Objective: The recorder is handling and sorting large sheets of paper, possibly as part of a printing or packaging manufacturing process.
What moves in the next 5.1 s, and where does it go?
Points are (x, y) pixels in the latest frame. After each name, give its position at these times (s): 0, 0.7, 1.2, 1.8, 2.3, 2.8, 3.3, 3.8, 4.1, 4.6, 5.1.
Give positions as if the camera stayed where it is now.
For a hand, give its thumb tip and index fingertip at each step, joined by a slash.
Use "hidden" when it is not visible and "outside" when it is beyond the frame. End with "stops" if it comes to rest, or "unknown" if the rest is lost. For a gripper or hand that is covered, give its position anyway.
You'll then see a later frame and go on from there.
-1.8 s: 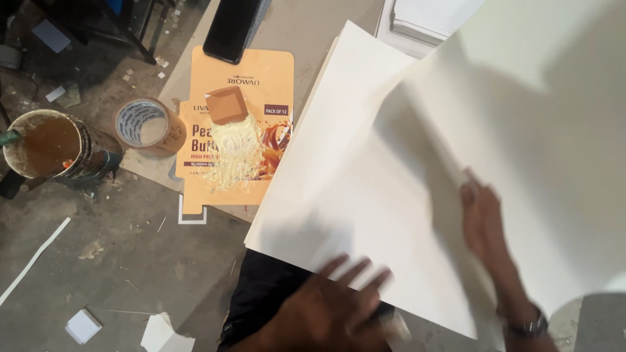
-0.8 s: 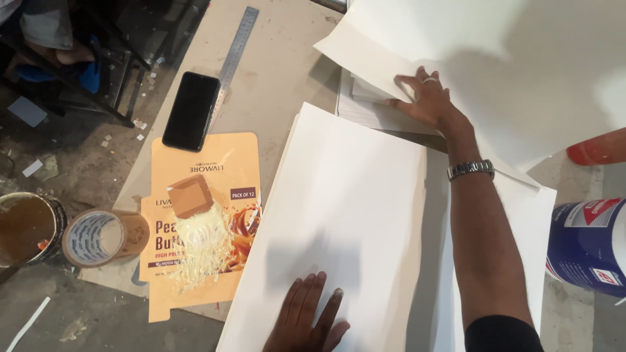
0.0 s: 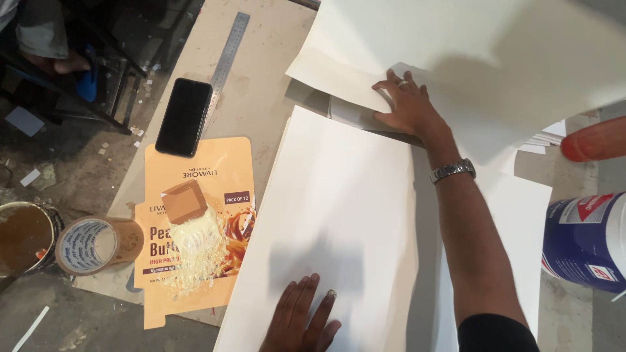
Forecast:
large white paper sheet: (465, 54) (449, 48) hidden hidden hidden hidden hidden hidden hidden hidden hidden
large white paper sheet: (391, 254) (391, 254) (391, 254) (391, 254) (391, 273) (393, 268) (391, 269) (403, 272) (408, 260) (402, 262) (402, 262)
left hand: (337, 322)/(330, 294) (338, 322)/(330, 294) (345, 321)/(336, 289) (358, 324)/(347, 282) (321, 335)/(319, 292) outside/(269, 301) outside/(278, 292) (252, 328)/(283, 288) outside/(268, 279) (239, 246)/(217, 218) (210, 255)/(210, 242)
right hand: (374, 118)/(375, 89) (374, 114)/(372, 89) (373, 105)/(372, 94) (402, 168)/(407, 155) (460, 179)/(501, 171) (486, 178)/(527, 173) (486, 176)/(525, 176) (360, 208)/(370, 192) (343, 218)/(365, 188) (340, 221)/(362, 190) (337, 221)/(358, 191)

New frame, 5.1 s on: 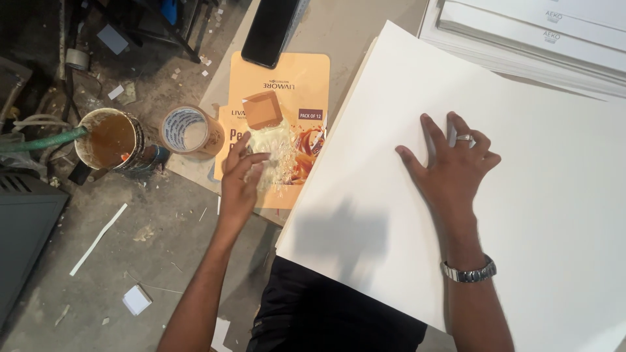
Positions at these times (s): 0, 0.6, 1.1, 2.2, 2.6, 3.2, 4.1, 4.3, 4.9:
left hand: (270, 170)/(269, 160) (352, 89)/(356, 72) (373, 59)/(379, 37) (350, 66)/(362, 59) (363, 50)/(375, 43) (326, 129)/(340, 124) (267, 269)/(281, 265) (269, 265)/(281, 263) (310, 132)/(334, 107)
right hand: (398, 153)/(427, 123) (392, 160)/(429, 123) (390, 165)/(428, 125) (389, 166)/(427, 126) (389, 166)/(427, 127) (391, 167)/(427, 129) (399, 172)/(438, 140) (397, 169)/(438, 140) (394, 166)/(433, 132)

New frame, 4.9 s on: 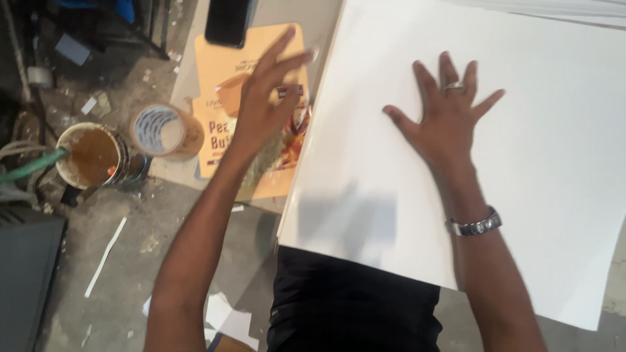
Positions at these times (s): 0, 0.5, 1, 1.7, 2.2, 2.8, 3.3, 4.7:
large white paper sheet: (460, 152) (460, 152) (460, 152) (460, 152) (460, 152) (460, 152) (465, 154) outside
left hand: (291, 89)/(310, 55) (315, 5)/outside (324, 2)/outside (312, 72)/(330, 67) (290, 172)/(303, 175) (271, 226)/(295, 223) (355, 276)/(379, 226) (401, 220)/(392, 178)
right hand: (385, 110)/(420, 66) (384, 118)/(414, 71) (385, 117)/(416, 68) (385, 117)/(415, 70) (388, 115)/(420, 71) (392, 114)/(427, 71) (397, 117)/(426, 76) outside

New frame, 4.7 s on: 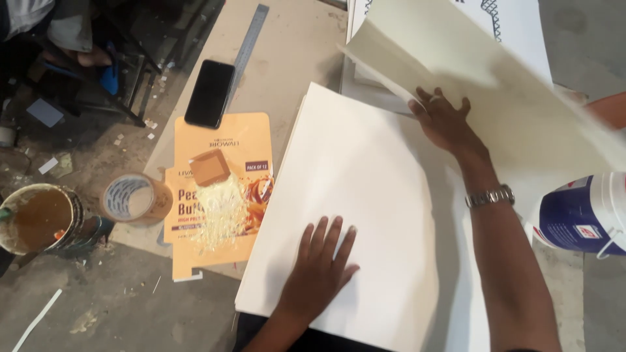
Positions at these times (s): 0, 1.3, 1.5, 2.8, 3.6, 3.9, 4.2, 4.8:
large white paper sheet: (484, 98) (464, 39) (438, 45) (432, 48) (457, 38) (370, 11) hidden hidden
large white paper sheet: (377, 230) (377, 230) (377, 230) (377, 230) (377, 230) (377, 230) (401, 223) (401, 235)
right hand: (414, 104)/(418, 96) (376, 81)/(388, 80) (365, 100)/(371, 91) (374, 93)/(378, 89) (373, 95)/(377, 91) (378, 98)/(382, 81) (365, 166)/(369, 154) (373, 176)/(377, 165)

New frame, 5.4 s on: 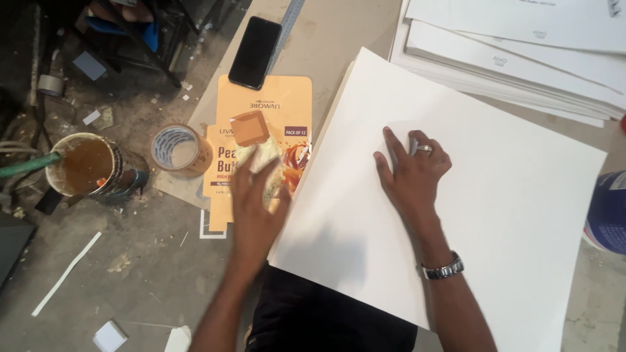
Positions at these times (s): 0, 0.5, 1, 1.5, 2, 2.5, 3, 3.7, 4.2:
left hand: (284, 190)/(276, 160) (269, 171)/(267, 149) (258, 192)/(260, 180) (263, 155)/(279, 137) (345, 70)/(352, 56) (347, 66)/(354, 59) (345, 60)/(352, 59) (341, 60)/(352, 62) (330, 92)/(340, 93)
right hand: (379, 156)/(387, 133) (379, 155)/(389, 133) (380, 156)/(390, 134) (378, 157)/(383, 133) (362, 170)/(381, 136) stops

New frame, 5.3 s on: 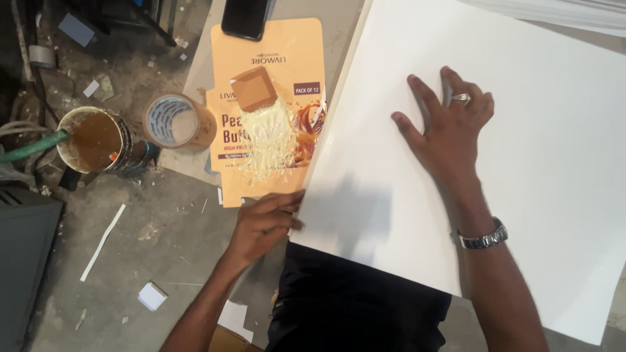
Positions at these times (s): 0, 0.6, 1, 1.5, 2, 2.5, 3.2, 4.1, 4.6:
left hand: (289, 227)/(300, 223) (281, 221)/(298, 219) (301, 145)/(314, 124) outside outside (336, 55)/(351, 51) (293, 257)/(297, 256) (268, 262)/(273, 256) (303, 266)/(292, 238)
right hand: (394, 119)/(413, 83) (394, 118)/(414, 87) (392, 117)/(411, 80) (389, 129)/(407, 89) (393, 126)/(410, 87) (391, 127)/(409, 87) (400, 117)/(418, 79) (374, 166)/(400, 114) (350, 276)/(366, 204)

